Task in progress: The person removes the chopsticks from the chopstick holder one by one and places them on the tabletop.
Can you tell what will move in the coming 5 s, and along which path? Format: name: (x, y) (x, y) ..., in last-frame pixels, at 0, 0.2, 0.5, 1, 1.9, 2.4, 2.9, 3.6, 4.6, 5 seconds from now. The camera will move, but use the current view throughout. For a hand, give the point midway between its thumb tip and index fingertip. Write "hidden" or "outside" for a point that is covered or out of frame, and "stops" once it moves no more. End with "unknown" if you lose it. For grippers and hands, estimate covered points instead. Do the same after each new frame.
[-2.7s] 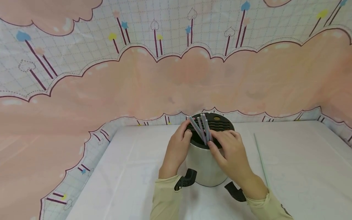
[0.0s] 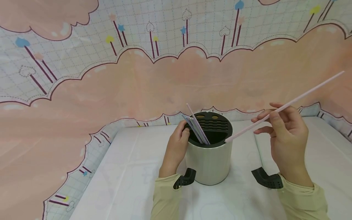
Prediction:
pink chopstick: (285, 106) (286, 112) (279, 114) (274, 108) (264, 133) (270, 148) (273, 159) (265, 159) stops
right hand: (266, 110) (267, 112) (266, 113) (265, 110) (257, 131) (264, 141) (265, 146) (264, 149) (251, 141) (246, 142)

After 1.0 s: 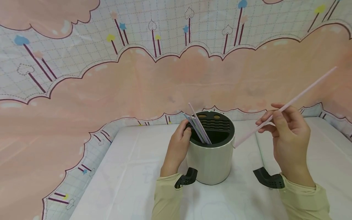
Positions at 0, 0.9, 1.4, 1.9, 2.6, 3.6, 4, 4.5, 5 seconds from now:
pink chopstick: (285, 107) (269, 134) (275, 149) (277, 160) (269, 160) stops
right hand: (269, 109) (260, 131) (266, 142) (267, 146) (266, 150) (253, 141) (248, 142) (244, 124) (240, 121)

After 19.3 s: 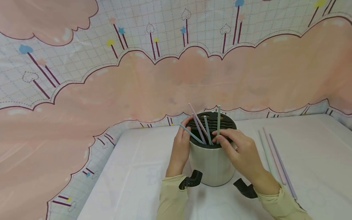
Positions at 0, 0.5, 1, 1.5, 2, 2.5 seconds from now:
light green chopstick: (218, 124) (217, 126) (214, 128) (225, 124) (254, 116) (291, 109)
right hand: (212, 137) (213, 139) (210, 141) (217, 136) (240, 118) (281, 107)

